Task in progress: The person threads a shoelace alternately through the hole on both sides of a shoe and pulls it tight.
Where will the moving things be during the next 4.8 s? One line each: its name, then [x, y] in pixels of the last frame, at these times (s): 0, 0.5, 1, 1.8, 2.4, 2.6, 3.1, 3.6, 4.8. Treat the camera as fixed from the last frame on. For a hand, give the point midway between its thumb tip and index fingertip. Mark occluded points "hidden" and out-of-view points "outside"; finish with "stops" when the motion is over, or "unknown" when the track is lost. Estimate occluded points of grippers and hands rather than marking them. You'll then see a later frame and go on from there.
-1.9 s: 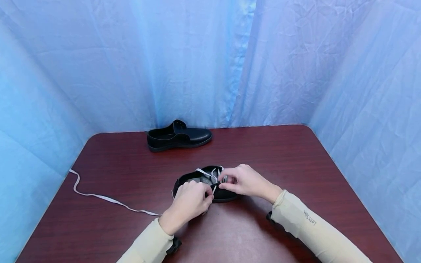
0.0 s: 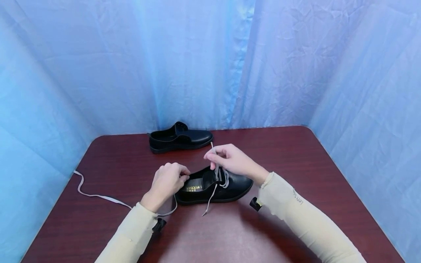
left hand: [190, 175] [191, 175] [191, 175] [213, 164] [213, 164] [212, 164] [213, 165] stops
right hand: [207, 159] [214, 160] [217, 169] [222, 174] [221, 172] [220, 173] [219, 173] stops

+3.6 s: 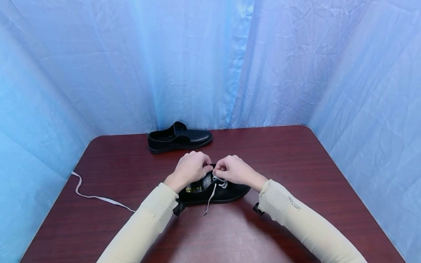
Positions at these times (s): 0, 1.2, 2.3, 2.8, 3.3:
left hand: [213, 167] [211, 168] [212, 167] [210, 163] [189, 154]

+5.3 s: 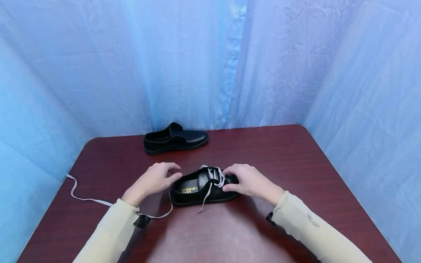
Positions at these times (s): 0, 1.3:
black leather shoe: [207, 187] [243, 174]
white shoelace: [215, 177] [249, 158]
left hand: [184, 171] [224, 178]
right hand: [222, 179] [252, 162]

